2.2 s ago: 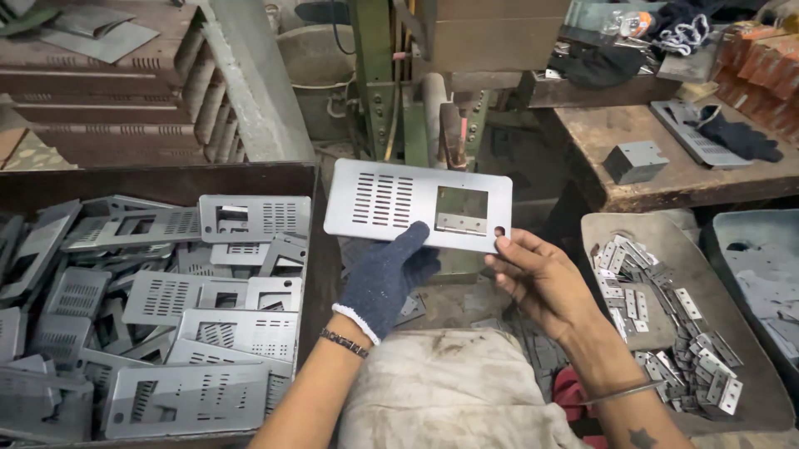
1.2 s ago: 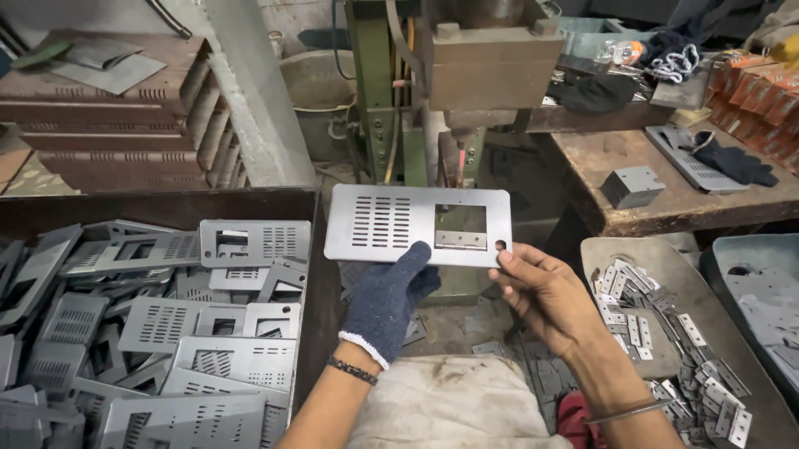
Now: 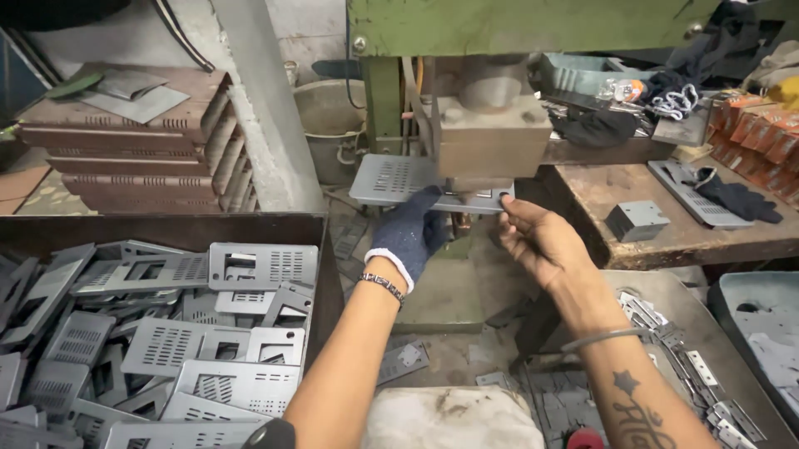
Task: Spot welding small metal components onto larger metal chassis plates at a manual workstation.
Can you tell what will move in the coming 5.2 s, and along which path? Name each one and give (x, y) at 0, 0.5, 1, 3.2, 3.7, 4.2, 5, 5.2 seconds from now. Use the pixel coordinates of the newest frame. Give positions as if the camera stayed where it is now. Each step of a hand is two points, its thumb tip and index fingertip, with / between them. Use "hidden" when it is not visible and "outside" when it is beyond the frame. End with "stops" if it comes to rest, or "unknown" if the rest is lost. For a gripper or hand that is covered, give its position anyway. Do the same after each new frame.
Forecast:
gray vented chassis plate: (427, 185) (432, 185) (442, 190) hidden (494, 289) (500, 325) stops
small metal hinge: (468, 193) (468, 189) (485, 196) hidden (462, 320) (461, 324) (460, 331) (461, 331)
small square metal cover plate: (643, 213) (643, 213) (643, 213) (689, 198) (507, 303) (481, 355) (486, 359) (487, 359)
left hand: (433, 190)/(430, 196) (391, 191)/(392, 199) (402, 191)/(403, 195) unknown
right hand: (511, 201)/(507, 204) (513, 201)/(512, 203) (524, 204)/(522, 209) (662, 216)/(714, 203) (502, 329)/(533, 269) (517, 332)/(513, 321) (516, 338)/(512, 323) (517, 338)/(512, 322)

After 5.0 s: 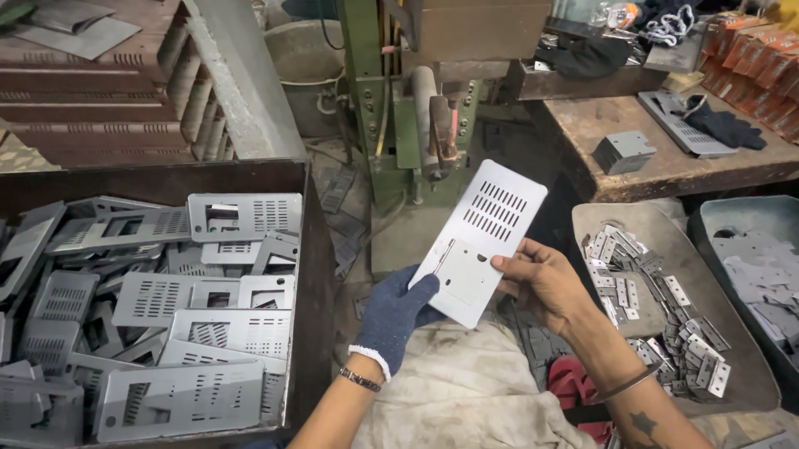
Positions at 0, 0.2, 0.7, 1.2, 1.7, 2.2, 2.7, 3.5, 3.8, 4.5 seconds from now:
gray vented chassis plate: (478, 243) (479, 242) (478, 242) (486, 226) (470, 123) (459, 131) (461, 130) (464, 135) stops
small metal hinge: (443, 257) (444, 256) (443, 257) (452, 239) (441, 131) (432, 133) (433, 132) hidden hidden hidden
small square metal cover plate: (466, 271) (467, 270) (465, 271) (474, 251) (467, 140) (460, 139) (462, 138) (467, 135) stops
left hand: (432, 279)/(440, 268) (431, 280)/(438, 267) (432, 282)/(437, 268) (442, 262)/(448, 250) (439, 149)/(442, 145) (429, 144)/(431, 141) (426, 160)/(425, 149) (431, 150)/(429, 137) (430, 150)/(425, 137) (432, 143)/(431, 128)
right hand: (498, 259)/(494, 246) (498, 260)/(494, 246) (497, 259)/(493, 244) (508, 240)/(504, 225) (499, 123)/(500, 116) (488, 115)/(493, 111) (492, 121)/(494, 120) (500, 108)/(507, 100) (503, 110)/(511, 109) (502, 92)/(501, 90)

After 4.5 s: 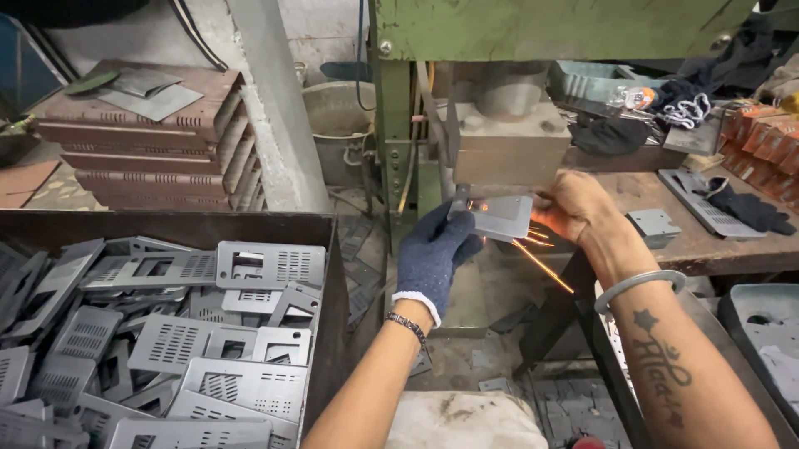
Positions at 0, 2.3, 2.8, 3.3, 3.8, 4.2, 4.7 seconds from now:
gray vented chassis plate: (190, 437) (306, 381) (443, 391) (447, 406) (462, 345) (456, 282) (451, 287)
small metal hinge: hidden hidden (499, 337) (473, 345) (490, 322) (498, 302) (490, 315)
left hand: (463, 221)/(462, 206) (282, 277)/(296, 273) (438, 281)/(445, 283) (458, 286)/(460, 301) (482, 302)/(472, 286) (465, 327)/(471, 315) (442, 314)/(447, 302)
right hand: (530, 174)/(529, 172) (626, 400)/(611, 386) (516, 358)/(507, 342) (491, 355)/(477, 325) (513, 331)/(510, 329) (516, 324)/(513, 314) (529, 327)/(519, 324)

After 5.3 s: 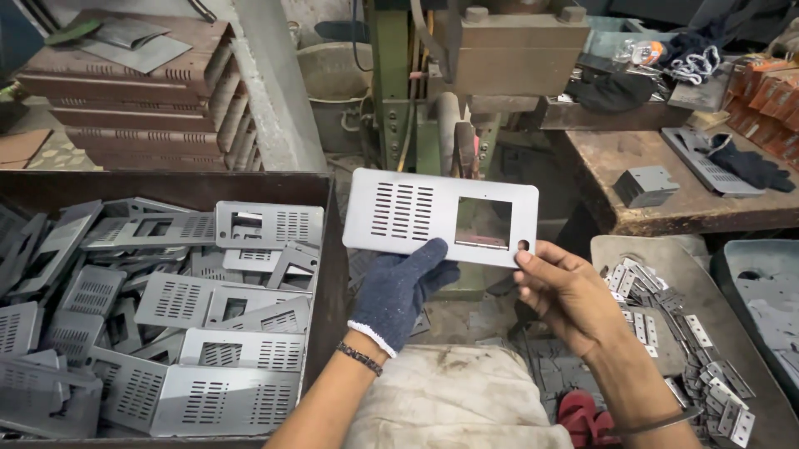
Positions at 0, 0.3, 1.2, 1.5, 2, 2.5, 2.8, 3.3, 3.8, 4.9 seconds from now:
gray vented chassis plate: (441, 218) (441, 211) (435, 149) (441, 140) (435, 138) (452, 140) (449, 143) (450, 141) (451, 137) (423, 139)
small metal hinge: (482, 242) (483, 233) (475, 160) (478, 146) (482, 147) (487, 148) (496, 150) (495, 149) (486, 146) (451, 148)
left hand: (435, 247)/(437, 234) (439, 237)/(437, 219) (433, 162)/(433, 162) (438, 141)/(432, 147) (435, 148)/(429, 150) (412, 149)/(408, 149) (415, 146)/(414, 149) (414, 148)/(416, 147) (410, 148)/(408, 144) (388, 148)/(396, 147)
right hand: (525, 255)/(520, 252) (526, 245)/(522, 242) (521, 169)/(523, 172) (519, 151)/(521, 152) (517, 151)/(517, 154) (530, 152)/(531, 158) (534, 155)/(537, 162) (541, 156)/(540, 162) (532, 154)/(530, 159) (564, 172)/(552, 182)

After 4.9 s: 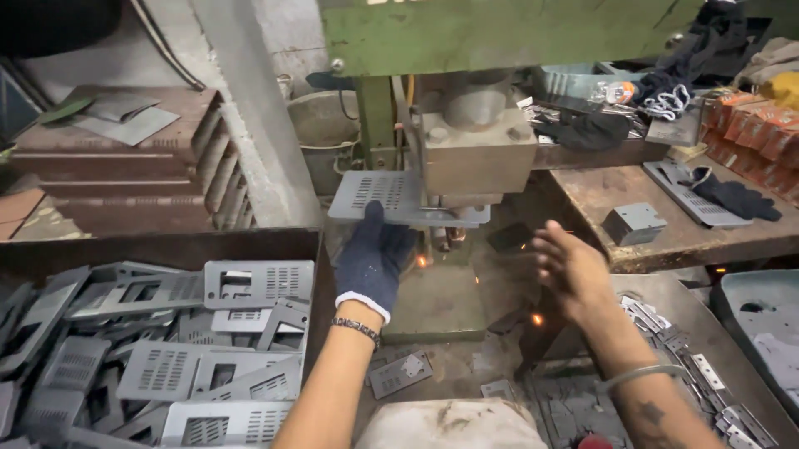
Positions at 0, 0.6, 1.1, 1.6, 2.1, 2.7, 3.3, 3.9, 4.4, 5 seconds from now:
gray vented chassis plate: (409, 201) (430, 378) (445, 360) (464, 337) (491, 304) (487, 289) (491, 309) (484, 302) stops
small metal hinge: (437, 208) hidden hidden hidden (460, 324) (462, 312) (460, 325) (450, 315) stops
small square metal cover plate: (640, 216) (640, 216) (662, 207) (581, 268) (497, 325) (491, 321) (486, 339) (474, 331) stops
left hand: (375, 211)/(383, 209) (367, 350)/(381, 350) unknown
right hand: (551, 225)/(540, 234) (634, 227)/(686, 216) (645, 225)/(691, 212) (577, 288)/(607, 267) (499, 366)/(515, 298) (494, 361)/(512, 293) (521, 326)/(522, 317) (509, 320)/(511, 315) stops

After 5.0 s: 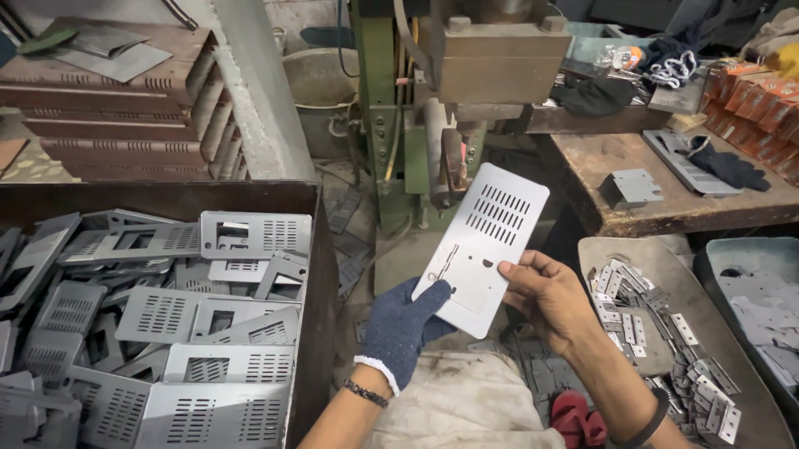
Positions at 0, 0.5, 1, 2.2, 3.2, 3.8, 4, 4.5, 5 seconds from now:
gray vented chassis plate: (481, 249) (488, 247) (506, 232) (476, 164) (480, 162) (478, 171) (476, 170) (484, 158) (481, 170)
small metal hinge: (447, 262) (454, 257) (469, 239) (445, 166) (448, 164) (448, 168) (445, 168) (455, 159) (453, 163)
small square metal cover plate: (471, 277) (478, 273) (494, 258) (473, 178) (476, 176) (478, 175) (476, 174) (483, 166) (483, 170)
left hand: (442, 287)/(451, 281) (450, 281)/(459, 274) (460, 262)/(471, 261) (443, 184)/(447, 181) (439, 187)/(440, 180) (442, 184)/(448, 179) (435, 188)/(437, 184) (442, 181)/(447, 174) (443, 176)/(445, 171)
right hand: (506, 266)/(508, 263) (513, 262)/(516, 258) (532, 249)/(534, 246) (505, 166)/(497, 159) (508, 161)/(509, 162) (512, 156)/(509, 152) (510, 158)/(508, 156) (516, 155)/(512, 152) (519, 149)/(518, 148)

